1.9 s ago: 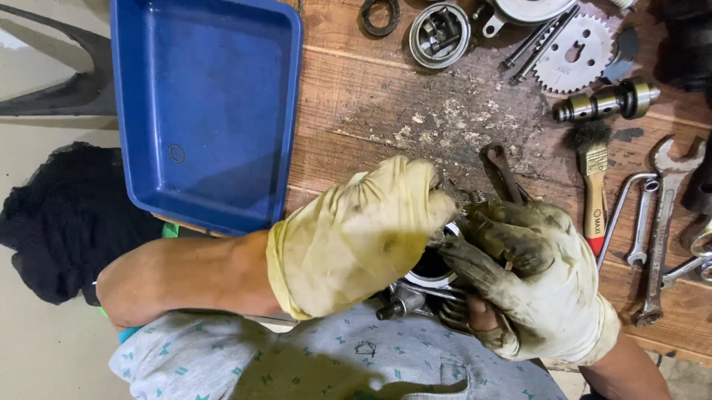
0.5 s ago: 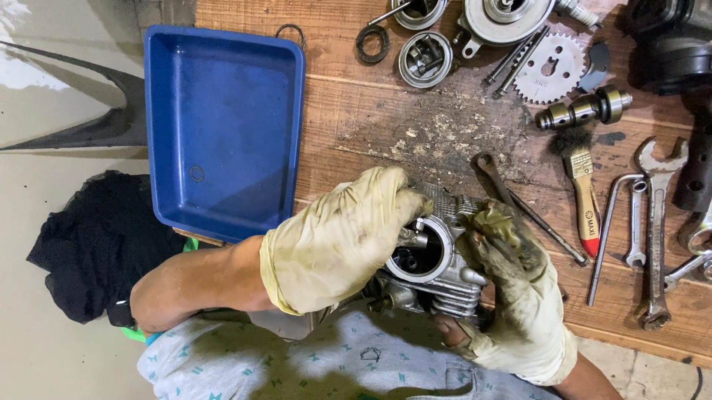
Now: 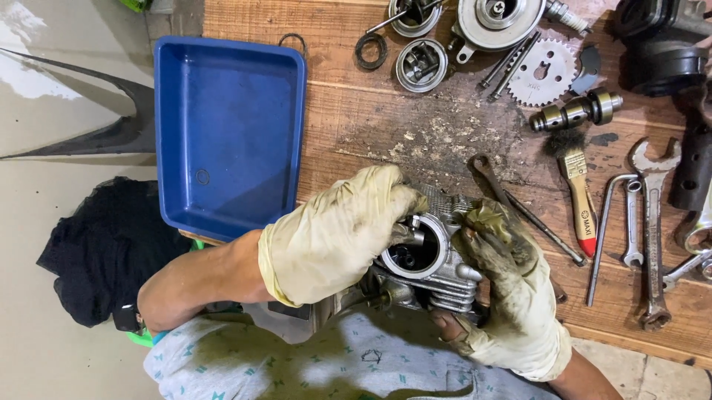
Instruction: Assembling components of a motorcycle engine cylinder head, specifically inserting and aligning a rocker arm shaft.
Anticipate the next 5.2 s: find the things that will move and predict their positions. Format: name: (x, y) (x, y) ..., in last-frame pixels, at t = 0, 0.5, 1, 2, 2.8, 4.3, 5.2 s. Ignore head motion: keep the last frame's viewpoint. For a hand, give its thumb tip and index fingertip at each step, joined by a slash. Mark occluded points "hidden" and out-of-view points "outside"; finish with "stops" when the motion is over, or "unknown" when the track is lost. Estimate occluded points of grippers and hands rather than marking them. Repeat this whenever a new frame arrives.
left hand: (370, 230)/(400, 199) (391, 243)/(407, 206) (405, 226)/(405, 207) (425, 235)/(420, 214) (418, 229)/(435, 220) (402, 224)/(415, 216) (394, 219)/(411, 203)

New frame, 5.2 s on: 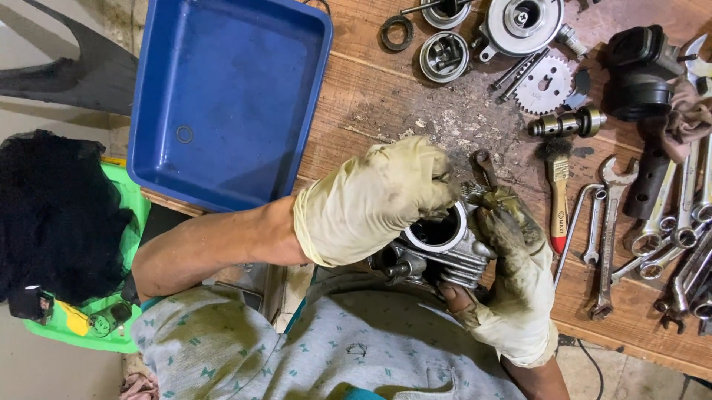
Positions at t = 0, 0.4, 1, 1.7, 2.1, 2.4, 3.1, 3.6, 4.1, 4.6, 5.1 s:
left hand: (417, 193)/(433, 180) (421, 202)/(439, 186) (418, 203)/(438, 182) (417, 206)/(441, 180) (417, 209)/(443, 181) (416, 220)/(442, 190) (410, 187)/(436, 185) (415, 191)/(418, 186) (429, 189)/(446, 183) (416, 217)/(449, 197) (412, 230)/(453, 212)
right hand: (447, 278)/(487, 215) (447, 277)/(487, 216) (449, 281)/(489, 216) (448, 267)/(450, 221) (448, 269)/(449, 219) (447, 269)/(453, 218) (451, 270)/(455, 212) (454, 266)/(470, 207) stops

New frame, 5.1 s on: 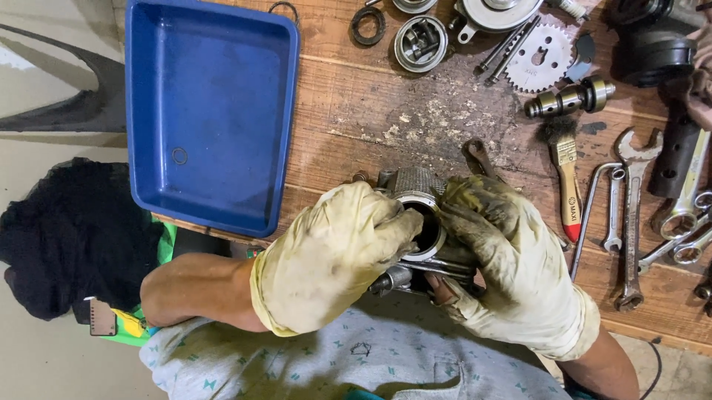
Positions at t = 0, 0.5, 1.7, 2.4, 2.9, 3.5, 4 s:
silver finned cylinder head: (425, 236) (428, 234) (426, 228) (426, 231) (430, 232) (441, 236) (432, 240)
left hand: (381, 240)/(424, 218) (415, 206)/(390, 230) (396, 233)/(403, 241) (390, 241)/(406, 235) (405, 236)/(406, 226) (397, 239)/(406, 237) (395, 240)/(396, 227)
right hand: (433, 273)/(446, 208) (438, 277)/(448, 208) (434, 277)/(442, 212) (431, 285)/(453, 211) (432, 285)/(458, 211) (504, 299)/(535, 213) (480, 254)/(497, 226)

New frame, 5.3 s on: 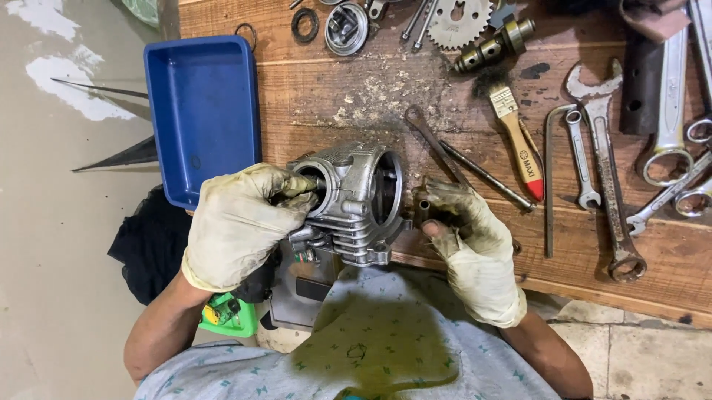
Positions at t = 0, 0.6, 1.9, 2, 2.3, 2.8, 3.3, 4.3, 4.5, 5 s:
silver finned cylinder head: (350, 202) (351, 202) (350, 201) (350, 201) (352, 202) (353, 203) (355, 201) (324, 223) (323, 225) (357, 190)
short steel rocker arm shaft: (424, 209) (423, 219) (432, 209) (426, 214) (424, 215) (432, 209) (409, 213) (379, 192) (383, 183) hidden
left hand: (309, 199)/(302, 202) (304, 199)/(308, 191) (301, 204)/(305, 189) (300, 206)/(306, 189) (310, 201)/(302, 184) (313, 202)/(304, 187) (309, 200)/(306, 194) (296, 205)/(298, 204) (288, 209)/(289, 207) (314, 190)/(317, 185)
right hand: (426, 223)/(431, 199) (424, 226)/(430, 204) (443, 213)/(426, 192) (441, 213)/(431, 193) (440, 206)/(431, 193) (437, 209)/(431, 187) (416, 224)/(422, 199) (399, 193)/(396, 195) (391, 196)/(399, 178) (389, 199)/(398, 169)

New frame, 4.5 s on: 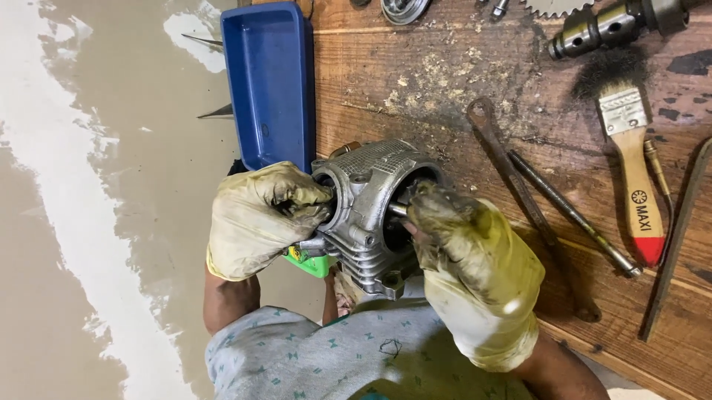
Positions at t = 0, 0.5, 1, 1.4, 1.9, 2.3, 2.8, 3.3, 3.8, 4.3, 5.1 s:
silver finned cylinder head: (369, 213) (369, 212) (362, 219) (350, 233) (362, 228) (357, 222) (367, 222) (363, 221) (366, 221) (359, 221) (359, 224)
left hand: (336, 192)/(336, 190) (329, 200)/(329, 197) (323, 207)/(315, 204) (318, 221)/(315, 211) (318, 220)/(317, 205) (304, 202)/(298, 203) (299, 205)/(308, 196) (297, 196)/(299, 199) (308, 197)/(308, 193) (307, 197)/(308, 197) (301, 194)/(306, 198)
right hand: (410, 224)/(417, 209) (401, 231)/(415, 200) (392, 215)/(399, 201) (389, 228)/(390, 204) (402, 218)/(418, 200) (413, 214)/(423, 202) (437, 216)/(440, 190) (437, 209)/(436, 192) (439, 206)/(432, 193) (423, 206)/(422, 204) (416, 205)/(422, 191)

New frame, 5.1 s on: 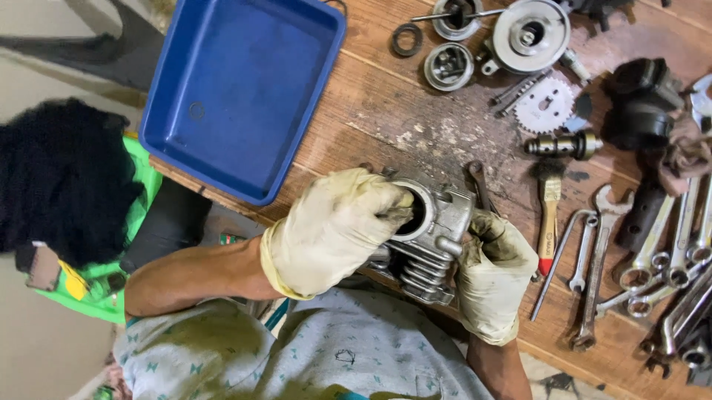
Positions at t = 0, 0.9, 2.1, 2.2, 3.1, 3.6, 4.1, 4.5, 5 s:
silver finned cylinder head: (425, 237) (436, 233) (426, 228) (428, 229) (421, 226) (414, 224) (409, 226) (407, 225) (416, 227)
long steel bolt: hidden (519, 237) (486, 270) (479, 267) (485, 254) (461, 256) (477, 261) (467, 259) (461, 255)
left hand: (401, 202)/(398, 206) (410, 207)/(403, 204) (399, 188)/(406, 187) (402, 184)/(410, 187) (394, 180)/(408, 184) (386, 185)/(401, 189) (378, 184)/(393, 189) (381, 186)/(389, 189) (390, 187)/(398, 194)
right hand: (457, 226)/(463, 216) (536, 283)/(559, 261) (535, 305)/(539, 296) (525, 306)/(530, 295) (517, 294)/(532, 275) (489, 300)/(506, 307) (497, 306)/(520, 282) (486, 316)/(513, 284) (481, 306)/(494, 264)

